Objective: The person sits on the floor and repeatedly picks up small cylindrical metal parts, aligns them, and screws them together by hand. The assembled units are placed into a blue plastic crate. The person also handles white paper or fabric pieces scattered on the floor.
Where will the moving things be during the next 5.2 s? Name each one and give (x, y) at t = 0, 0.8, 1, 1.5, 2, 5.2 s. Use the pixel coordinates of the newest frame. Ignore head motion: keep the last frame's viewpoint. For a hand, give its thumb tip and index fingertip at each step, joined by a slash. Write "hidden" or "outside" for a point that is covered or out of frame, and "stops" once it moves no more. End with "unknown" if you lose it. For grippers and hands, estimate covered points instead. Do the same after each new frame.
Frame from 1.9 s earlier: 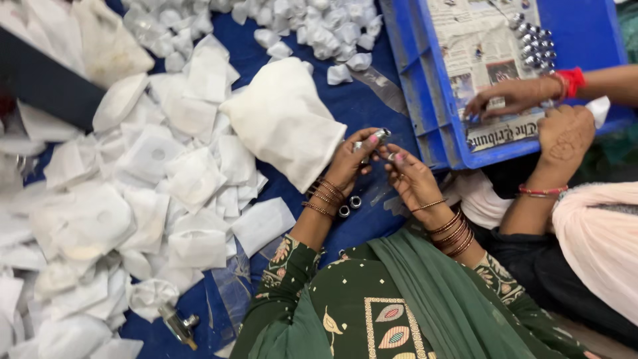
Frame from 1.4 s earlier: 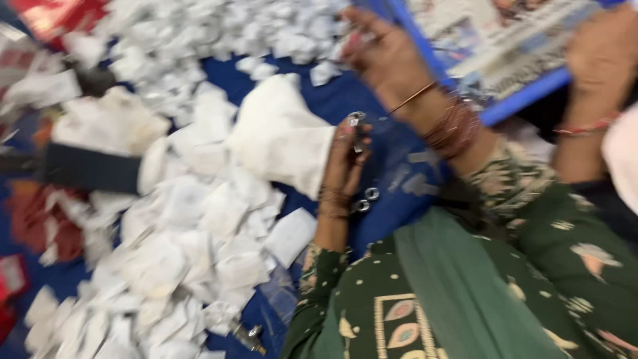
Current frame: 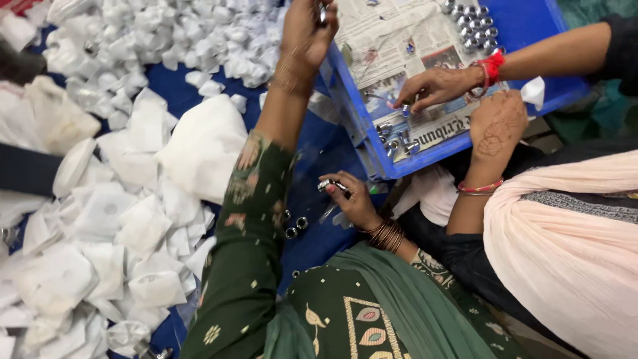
handful of chrome fittings: (322, 14) (335, 152) (332, 175) (333, 181) (334, 187) (298, 179)
joined chrome fittings: (332, 185) (352, 183) (353, 177) (354, 162) hidden hidden
left hand: outside (356, 144)/(362, 142) (337, 179)/(336, 163) (331, 168)/(336, 158) (332, 171)/(347, 164) (290, 164)/(297, 166)
right hand: (327, 185)/(322, 178) (339, 179)/(337, 178) (343, 175)/(338, 174) (363, 154)/(350, 150) (360, 174)/(350, 164) (380, 145)/(369, 142)

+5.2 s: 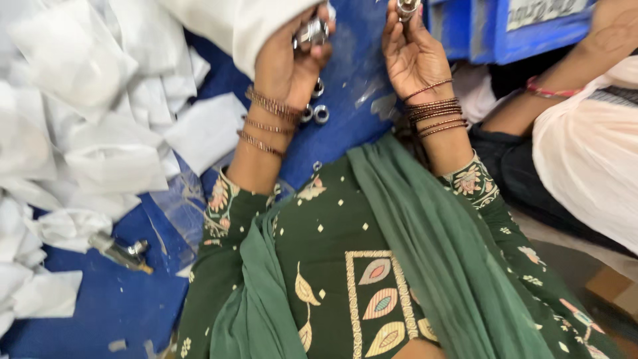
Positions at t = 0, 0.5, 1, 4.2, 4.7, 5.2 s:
handful of chrome fittings: (310, 34) (307, 33) (309, 32) hidden (322, 17) (299, 32)
small chrome fitting: hidden hidden hidden hidden (338, 68) outside
left hand: (301, 7)/(313, 12) (295, 6)/(292, 23) (296, 7)/(294, 25) unknown

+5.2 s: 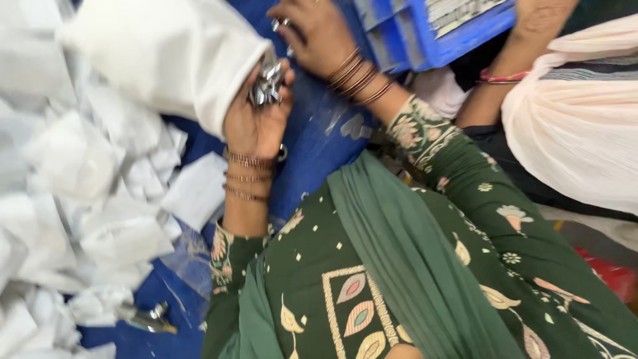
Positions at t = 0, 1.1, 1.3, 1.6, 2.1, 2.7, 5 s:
right hand: (281, 28)/(279, 13) outside outside (359, 47)/(322, 36) (328, 83)/(304, 77) (318, 97)/(292, 96) (272, 114)/(274, 98)

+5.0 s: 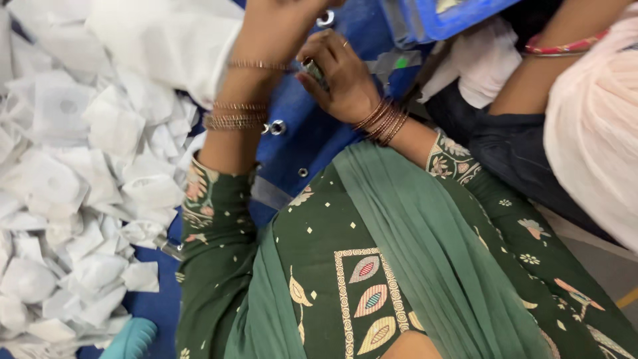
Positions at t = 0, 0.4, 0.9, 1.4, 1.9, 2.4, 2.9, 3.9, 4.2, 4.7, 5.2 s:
threaded chrome cylinder: hidden (313, 21) (305, 42) (333, 56) (339, 73) (336, 80) (345, 79) (350, 91) (345, 86) (342, 77) (347, 74)
threaded chrome cylinder: hidden hidden (340, 58) (367, 47) (355, 70) (363, 76) (364, 79) (357, 88) (363, 88) (354, 75) (366, 78)
left hand: (326, 16)/(328, 3) (309, 38)/(313, 6) (308, 58)/(303, 27) (332, 71)/(325, 42) (336, 79)/(339, 62) (338, 89)/(332, 65) (336, 87)/(339, 63) (343, 82)/(356, 91) (342, 91)/(348, 77) (340, 83)/(342, 67) (343, 80)/(339, 65)
right hand: (302, 76)/(307, 58) (316, 82)/(310, 57) (340, 72)/(338, 43) (374, 54)/(362, 28) (349, 86)/(351, 52) (358, 90)/(363, 61) (364, 89)/(362, 63) (378, 93)/(361, 85) (362, 105)/(369, 75) (367, 87)/(360, 72) (364, 89)/(361, 63)

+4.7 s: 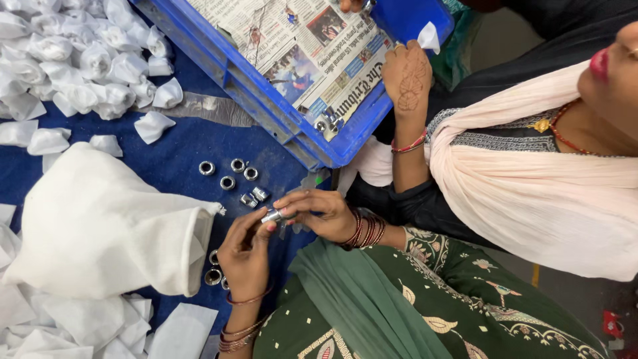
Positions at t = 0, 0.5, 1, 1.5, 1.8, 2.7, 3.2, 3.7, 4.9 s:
threaded chrome cylinder: (269, 217) (275, 216) (273, 214) (278, 206) (289, 194) (293, 194) (306, 176) (300, 191) (303, 194)
threaded chrome cylinder: (280, 213) (289, 210) (287, 207) (297, 190) (305, 185) (307, 185) (312, 182) (313, 189) (316, 191)
left hand: (270, 222)/(266, 210) (274, 221)/(266, 212) (273, 219)/(266, 205) (283, 211)/(273, 199) (290, 209)/(278, 193) (293, 202)/(282, 185) (278, 202)/(258, 196) (281, 205)/(276, 189) (286, 209)/(278, 198)
right hand: (293, 217)/(285, 210) (291, 219)/(281, 202) (293, 215)/(281, 196) (300, 200)/(290, 179) (307, 193)/(297, 178) (307, 194)/(299, 177) (320, 184)/(309, 172) (311, 197)/(304, 180) (307, 202)/(302, 182)

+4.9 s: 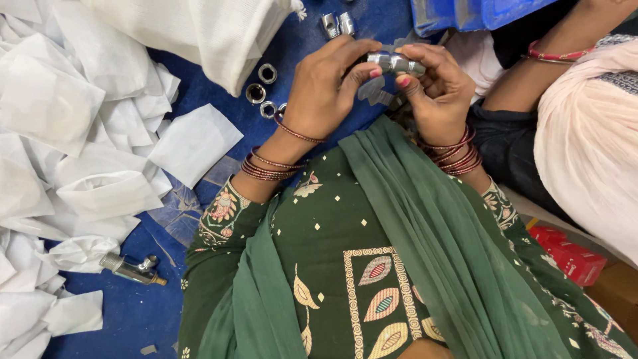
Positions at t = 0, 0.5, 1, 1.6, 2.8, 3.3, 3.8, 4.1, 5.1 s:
threaded chrome cylinder: (399, 64) (394, 61) (385, 66) hidden (362, 237) (337, 238) (333, 222) (342, 202) (365, 170)
threaded chrome cylinder: (416, 69) (409, 64) (402, 70) hidden (371, 234) (348, 238) (343, 227) (350, 205) (371, 174)
left hand: (375, 67)/(374, 47) (370, 67)/(376, 46) (368, 64)/(368, 48) (331, 63)/(334, 50) unknown
right hand: (397, 76)/(405, 47) (396, 73)/(401, 46) (391, 79)/(395, 54) (379, 53)/(376, 52) (367, 249)/(355, 231) (339, 247)/(332, 229) (332, 230)/(326, 212) (341, 213)/(334, 195) (372, 172)/(362, 161)

